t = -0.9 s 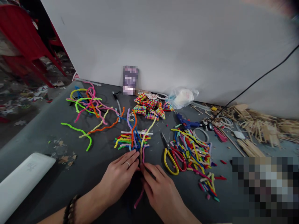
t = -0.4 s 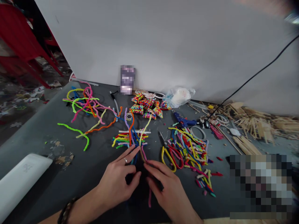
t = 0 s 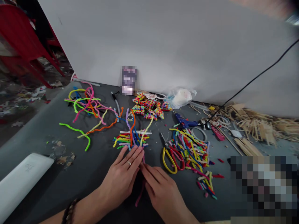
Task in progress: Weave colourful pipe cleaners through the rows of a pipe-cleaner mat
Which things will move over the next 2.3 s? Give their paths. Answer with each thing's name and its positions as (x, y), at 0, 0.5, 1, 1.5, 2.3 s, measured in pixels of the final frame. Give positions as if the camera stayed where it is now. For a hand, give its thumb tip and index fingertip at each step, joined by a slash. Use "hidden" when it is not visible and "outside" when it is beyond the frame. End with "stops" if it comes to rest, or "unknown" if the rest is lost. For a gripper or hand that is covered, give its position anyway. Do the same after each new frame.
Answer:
pink pipe cleaner: (143, 179) (142, 179) (144, 176) (144, 176) (149, 177)
pale yellow pipe cleaner: (142, 144) (144, 169) (144, 165) (144, 166) (146, 164)
left hand: (134, 167)/(146, 154) (136, 170)/(148, 158) stops
right hand: (148, 180)/(138, 168) (149, 172)/(141, 169) (146, 144)/(145, 145) stops

